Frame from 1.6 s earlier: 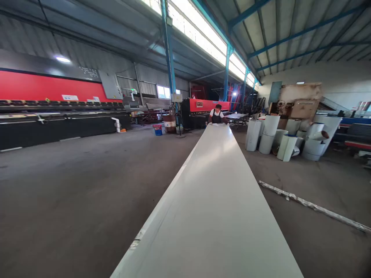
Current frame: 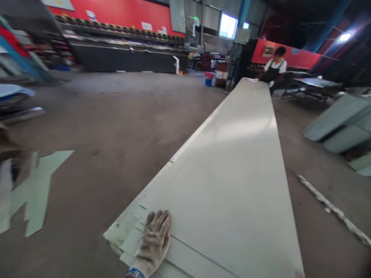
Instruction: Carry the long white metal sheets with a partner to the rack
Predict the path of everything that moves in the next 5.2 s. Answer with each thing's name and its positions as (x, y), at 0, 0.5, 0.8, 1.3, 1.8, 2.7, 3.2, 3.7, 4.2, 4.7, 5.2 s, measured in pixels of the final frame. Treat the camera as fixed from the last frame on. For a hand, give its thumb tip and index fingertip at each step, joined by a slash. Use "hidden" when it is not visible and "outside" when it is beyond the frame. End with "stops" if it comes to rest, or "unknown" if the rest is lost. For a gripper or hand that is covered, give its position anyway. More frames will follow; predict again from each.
stack of long white metal sheets: (238, 147) (222, 144) (221, 142) (243, 123) (232, 124) (207, 121) (180, 121) (160, 118) (147, 117) (138, 108) (130, 98)
wheeled metal frame cart: hidden hidden hidden (255, 145) (251, 143) (226, 141) (204, 136) (168, 161) hidden hidden hidden
left hand: (163, 232)/(170, 216) (182, 231)/(175, 226) (204, 245)/(183, 238) (237, 229)/(215, 218) (238, 220)/(219, 208) (203, 199)/(194, 185) (176, 183)/(169, 173) (153, 173)/(146, 167) (143, 155)/(139, 154) (126, 149)/(121, 145) (104, 142)/(103, 136)

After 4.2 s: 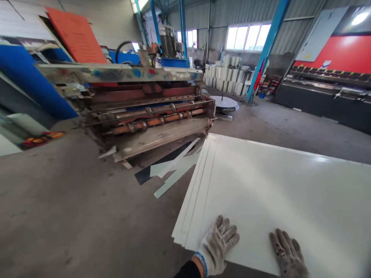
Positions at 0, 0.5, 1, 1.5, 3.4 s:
stack of long white metal sheets: (296, 205) (293, 176) (295, 156) (282, 138) (318, 104)
left hand: (237, 264)/(236, 236) (233, 211)/(236, 194) (230, 177)/(236, 167) (240, 156)/(242, 150) (271, 108)/(275, 107)
right hand: (283, 263)/(273, 233) (273, 217)/(263, 195) (263, 187)/(257, 169) (265, 165)/(262, 153) (292, 111)/(290, 108)

